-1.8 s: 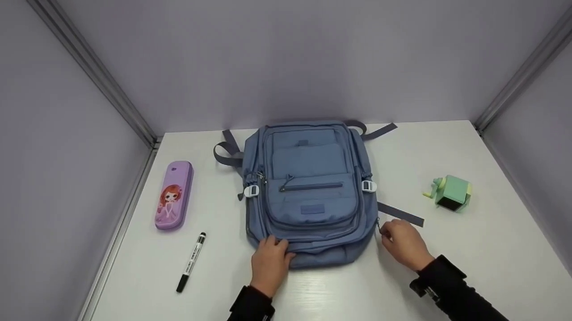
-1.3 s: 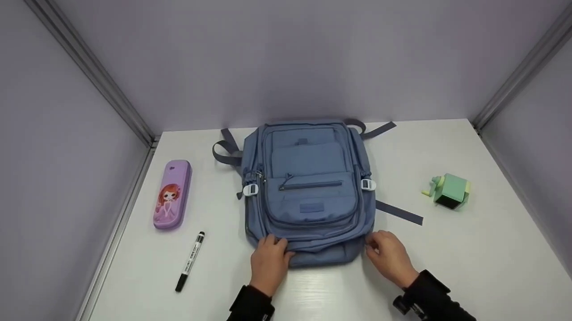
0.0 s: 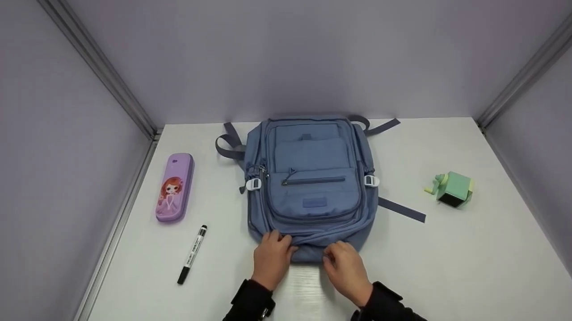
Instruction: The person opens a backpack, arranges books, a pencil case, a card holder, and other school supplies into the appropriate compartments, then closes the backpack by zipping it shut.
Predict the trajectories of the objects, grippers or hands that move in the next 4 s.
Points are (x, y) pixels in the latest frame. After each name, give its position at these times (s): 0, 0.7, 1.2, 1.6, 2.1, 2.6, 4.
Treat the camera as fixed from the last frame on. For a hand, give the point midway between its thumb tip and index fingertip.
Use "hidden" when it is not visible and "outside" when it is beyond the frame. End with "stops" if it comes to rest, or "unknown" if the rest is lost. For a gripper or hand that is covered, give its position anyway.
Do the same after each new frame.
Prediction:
left hand: (294, 244) (292, 242) (327, 255) (325, 252) (320, 254) (331, 252) (270, 240)
right hand: (324, 255) (319, 256) (337, 246) (343, 246) (335, 251) (334, 239) (336, 237)

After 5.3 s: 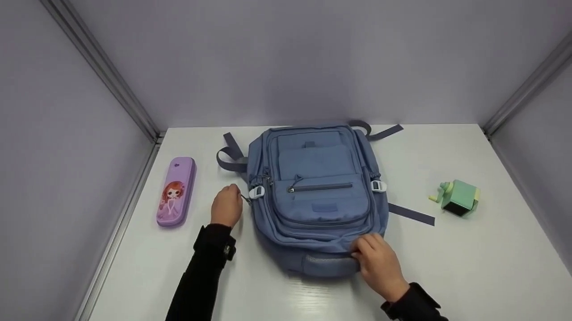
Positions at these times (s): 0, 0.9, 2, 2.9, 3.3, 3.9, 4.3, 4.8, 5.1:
blue backpack: (318, 195) (318, 196) (318, 197) (317, 201) (316, 204) (317, 205) (317, 205) (317, 207) (321, 205)
left hand: (240, 193) (246, 185) (259, 177) (259, 192) (263, 200) (265, 215) (273, 243) (285, 255) (287, 251)
right hand: (354, 249) (351, 255) (362, 246) (358, 244) (355, 245) (354, 246) (355, 246) (361, 248) (376, 242)

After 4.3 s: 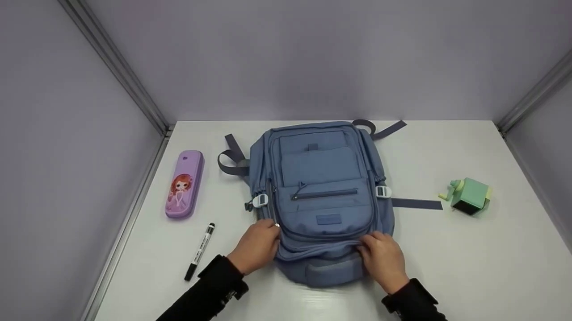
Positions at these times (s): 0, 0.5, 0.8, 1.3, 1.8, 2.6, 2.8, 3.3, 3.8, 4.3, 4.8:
left hand: (279, 237) (290, 249) (292, 245) (291, 224) (289, 224) (279, 221) (275, 220) (270, 216) (322, 238) (318, 240) (308, 245)
right hand: (360, 242) (367, 244) (382, 239) (315, 247) (311, 245) (362, 250) (385, 241) (401, 226) (398, 233) (398, 234) (395, 217)

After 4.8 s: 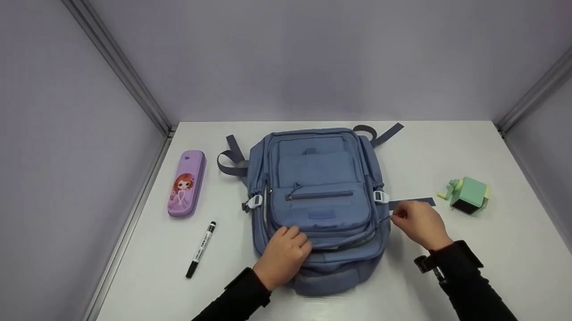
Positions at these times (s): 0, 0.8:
left hand: (307, 242) (297, 248)
right hand: (393, 216) (386, 169)

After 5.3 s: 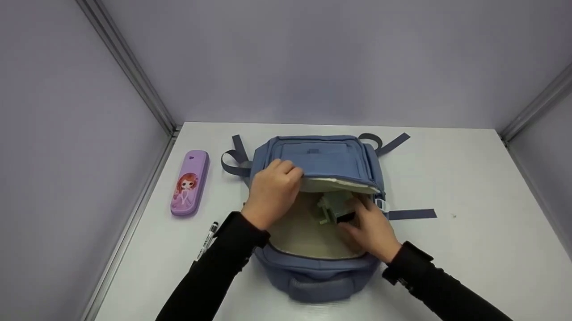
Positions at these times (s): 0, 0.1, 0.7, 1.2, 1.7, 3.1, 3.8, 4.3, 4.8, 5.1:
purple cartoon pencil case: (189, 183) (189, 183) (189, 183) (189, 183) (189, 183) (248, 254) (294, 207) (300, 205) hidden hidden
left hand: (297, 173) (297, 174) (298, 194) (208, 182) (187, 204) (217, 269) (280, 222) (292, 211) (254, 217) (268, 223)
right hand: (342, 211) (344, 215) (357, 197) (359, 199) (361, 199) (364, 185) (365, 187) (367, 189) (363, 216) (356, 249)

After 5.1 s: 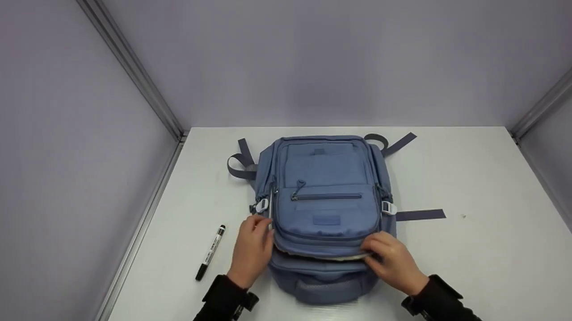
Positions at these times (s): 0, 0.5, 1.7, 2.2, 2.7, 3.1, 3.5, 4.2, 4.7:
left hand: (274, 224) (314, 254) (308, 254) (308, 255) (308, 255) (314, 263) (315, 255) (316, 258) (325, 266)
right hand: (363, 250) (360, 253) (390, 198) (394, 238) (379, 252) (389, 248) (374, 267) (354, 264) (381, 246)

